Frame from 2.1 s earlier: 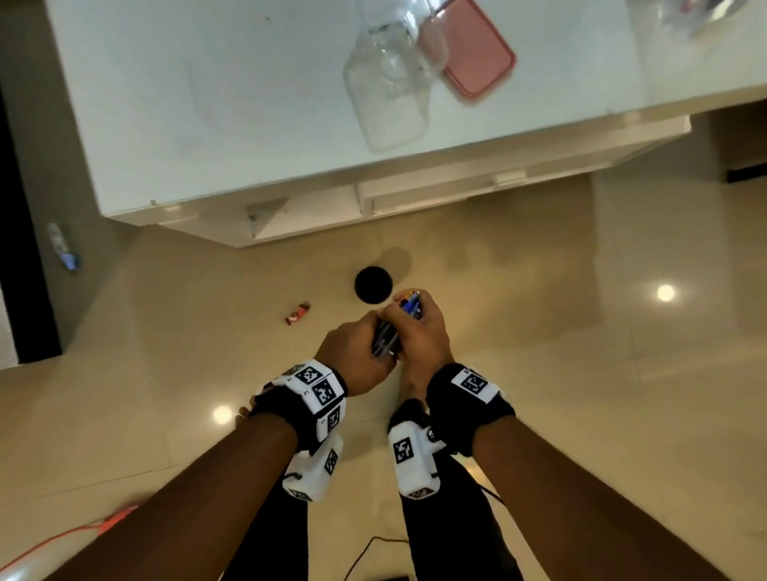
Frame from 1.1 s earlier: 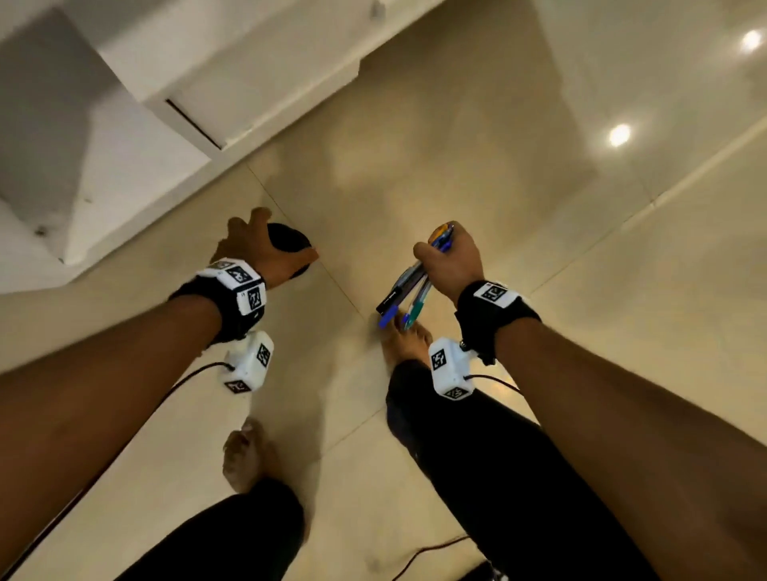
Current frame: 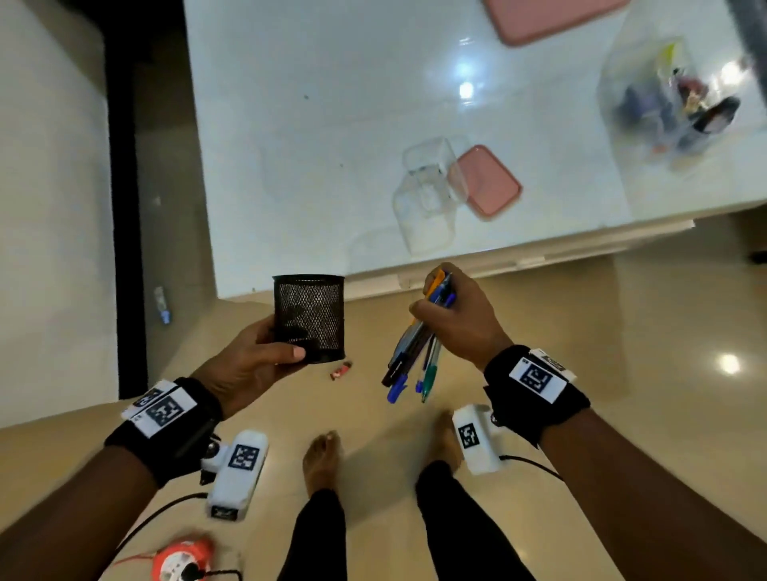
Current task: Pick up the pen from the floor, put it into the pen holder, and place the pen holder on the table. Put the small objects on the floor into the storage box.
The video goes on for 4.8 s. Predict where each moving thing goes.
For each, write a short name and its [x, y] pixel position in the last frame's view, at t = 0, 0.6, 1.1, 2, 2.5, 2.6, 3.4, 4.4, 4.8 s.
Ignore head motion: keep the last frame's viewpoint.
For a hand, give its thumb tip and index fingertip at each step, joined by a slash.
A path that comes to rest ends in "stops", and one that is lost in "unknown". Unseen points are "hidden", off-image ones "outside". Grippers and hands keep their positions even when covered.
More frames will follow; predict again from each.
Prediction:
bunch of assorted pens: [419, 335] [395, 160] [321, 164] [329, 196] stops
black mesh pen holder: [309, 317] [319, 219] [327, 216] [319, 212] stops
small red sachet: [342, 370] [342, 370] [342, 370] [342, 370] [342, 370] [342, 370] [287, 378] [228, 278] [227, 295]
left hand: [308, 366]/[317, 323] [339, 253]/[311, 212] [330, 247]/[314, 194] [310, 273]/[290, 234] [260, 434]/[257, 431] [260, 438]/[258, 435] [242, 413]/[245, 413] [173, 309]/[167, 298] [190, 315]/[180, 308]
right hand: [416, 306]/[433, 301] [398, 116]/[419, 110] [297, 135]/[311, 117] [370, 219]/[372, 221] [341, 428]/[341, 430] [343, 420]/[345, 421] [282, 386]/[276, 380] [217, 284]/[205, 285] [215, 296]/[205, 298]

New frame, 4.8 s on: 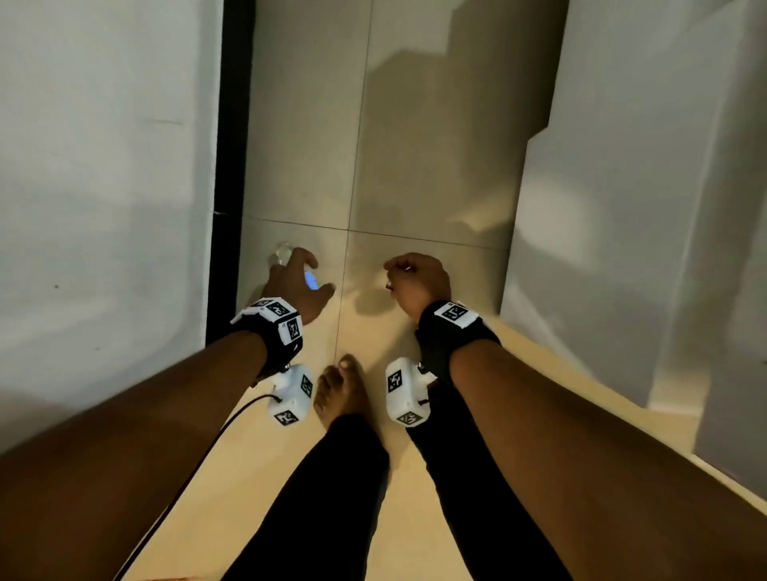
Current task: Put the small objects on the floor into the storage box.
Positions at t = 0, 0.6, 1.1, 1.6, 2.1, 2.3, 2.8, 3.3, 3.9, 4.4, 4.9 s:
small red sachet: [405, 270] [507, 441] outside outside hidden hidden outside outside outside hidden hidden
clear spray bottle with blue cap: [297, 267] [382, 390] outside hidden hidden hidden outside outside outside outside hidden
left hand: [332, 286]/[315, 268] [388, 439]/[435, 401] outside unknown
right hand: [390, 271]/[380, 273] [524, 471]/[507, 491] outside outside unknown

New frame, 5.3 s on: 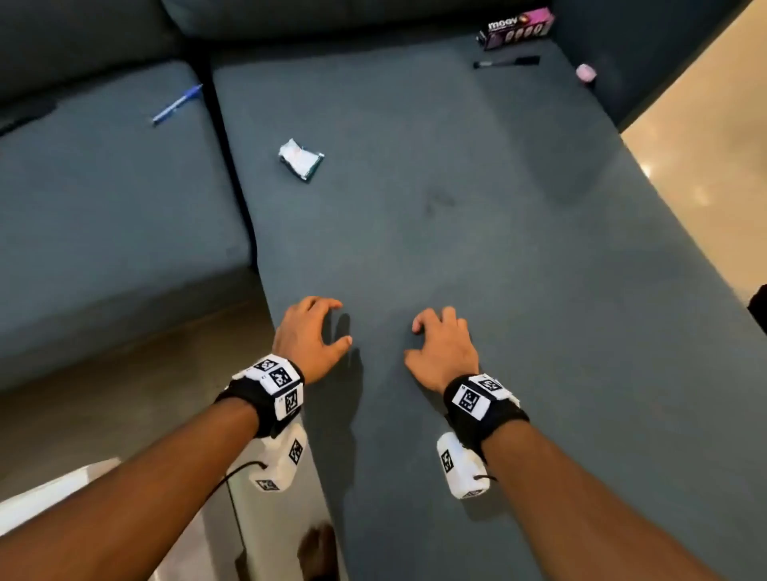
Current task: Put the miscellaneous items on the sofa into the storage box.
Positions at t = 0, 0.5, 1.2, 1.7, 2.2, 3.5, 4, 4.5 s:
white and teal packet: [301, 159] [307, 163] [396, 100] [403, 110] [402, 113] [372, 135] [76, 228] outside
pink and purple Moov box: [516, 28] [516, 28] [516, 28] [514, 27] [568, 35] [420, 178] [216, 192] outside
left hand: [350, 340]/[337, 312] [286, 179]/[312, 139] [396, 102]/[396, 79] [403, 117]/[405, 94] [404, 118]/[405, 97] [369, 134]/[366, 120] [72, 220]/[67, 216] outside
right hand: [413, 353]/[417, 333] [405, 197]/[411, 154] [417, 149]/[421, 132] [494, 18]/[512, 11] [551, 28]/[577, 2] [404, 167]/[416, 170] [189, 204]/[203, 190] outside

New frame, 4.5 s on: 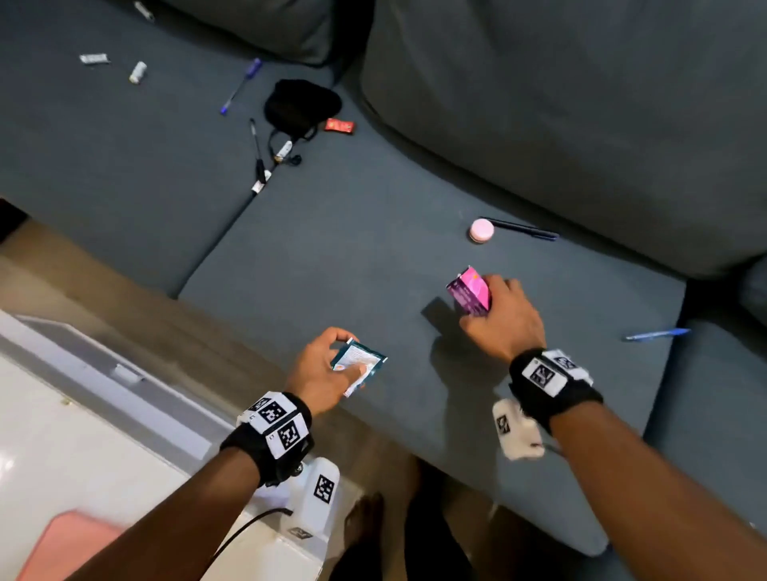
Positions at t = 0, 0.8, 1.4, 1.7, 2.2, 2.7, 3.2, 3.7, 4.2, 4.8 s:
white and teal packet: [358, 363] [321, 230] [265, 122] [282, 93] [274, 66] [231, 235] [186, 464] outside outside outside
pink and purple Moov box: [473, 297] [424, 244] [333, 130] [336, 139] [337, 136] [358, 230] [321, 365] outside outside outside
black face mask: [300, 108] [300, 108] [300, 108] [308, 101] [307, 90] [269, 238] [255, 412] outside outside outside
left hand: [361, 370]/[357, 346] [329, 242]/[325, 237] [281, 138]/[280, 133] [287, 111]/[295, 108] [279, 81]/[287, 76] [244, 240]/[228, 217] [213, 454]/[212, 438] outside outside outside
right hand: [465, 319]/[476, 291] [415, 258]/[426, 238] [325, 142]/[343, 124] [325, 150]/[346, 135] [326, 147]/[348, 136] [354, 243]/[365, 228] [305, 392]/[307, 370] outside outside outside

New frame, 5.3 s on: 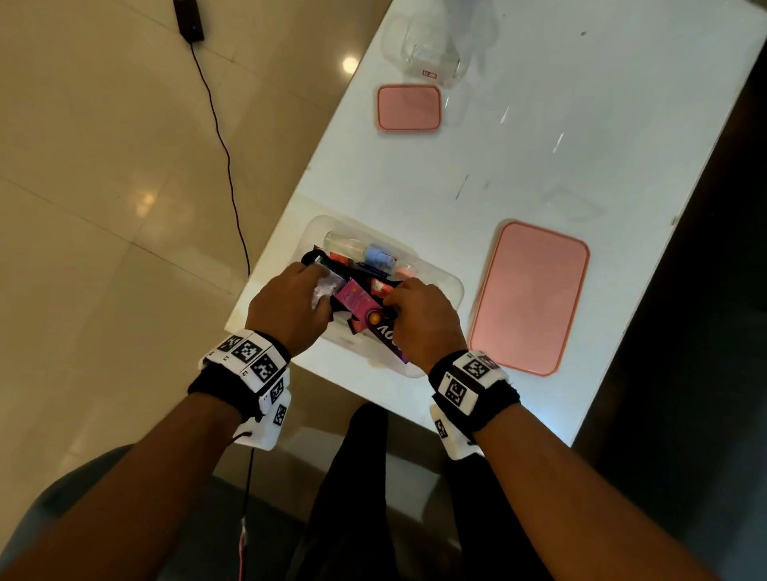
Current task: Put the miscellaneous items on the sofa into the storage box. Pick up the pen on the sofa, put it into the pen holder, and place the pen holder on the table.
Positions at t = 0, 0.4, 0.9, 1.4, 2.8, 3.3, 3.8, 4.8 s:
black face mask: [344, 276] [328, 274] [328, 274] hidden hidden hidden hidden hidden
left hand: [328, 298]/[332, 276] [419, 320]/[424, 307] [756, 451]/[749, 426] outside outside outside outside outside
right hand: [391, 313]/[380, 299] [476, 306]/[459, 298] outside outside outside outside outside outside

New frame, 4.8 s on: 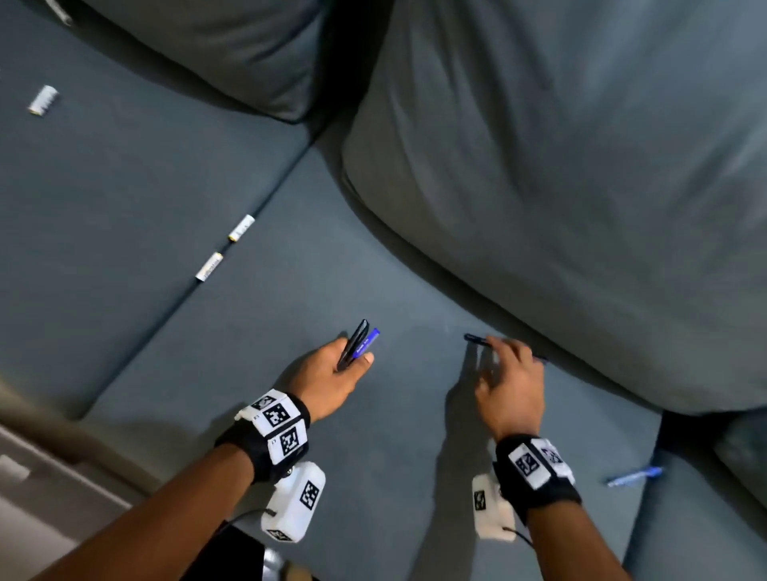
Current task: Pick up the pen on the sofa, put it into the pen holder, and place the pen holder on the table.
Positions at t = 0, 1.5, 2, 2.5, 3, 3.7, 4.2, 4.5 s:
clear pen with black cap: [352, 345] [551, 408] [592, 418] [672, 559] outside outside [550, 558] hidden
clear pen with blue cap: [362, 347] [558, 427] [610, 431] [687, 580] outside outside outside outside
dark navy pen: [501, 347] [571, 417] [625, 429] outside outside outside outside outside
light blue pen: [635, 477] [635, 477] [649, 478] outside outside outside outside outside
left hand: [371, 356]/[356, 362] [578, 447]/[586, 453] [654, 451]/[644, 464] outside outside outside outside outside
right hand: [485, 384]/[488, 345] [629, 484]/[649, 450] [648, 487]/[650, 481] outside outside outside outside outside

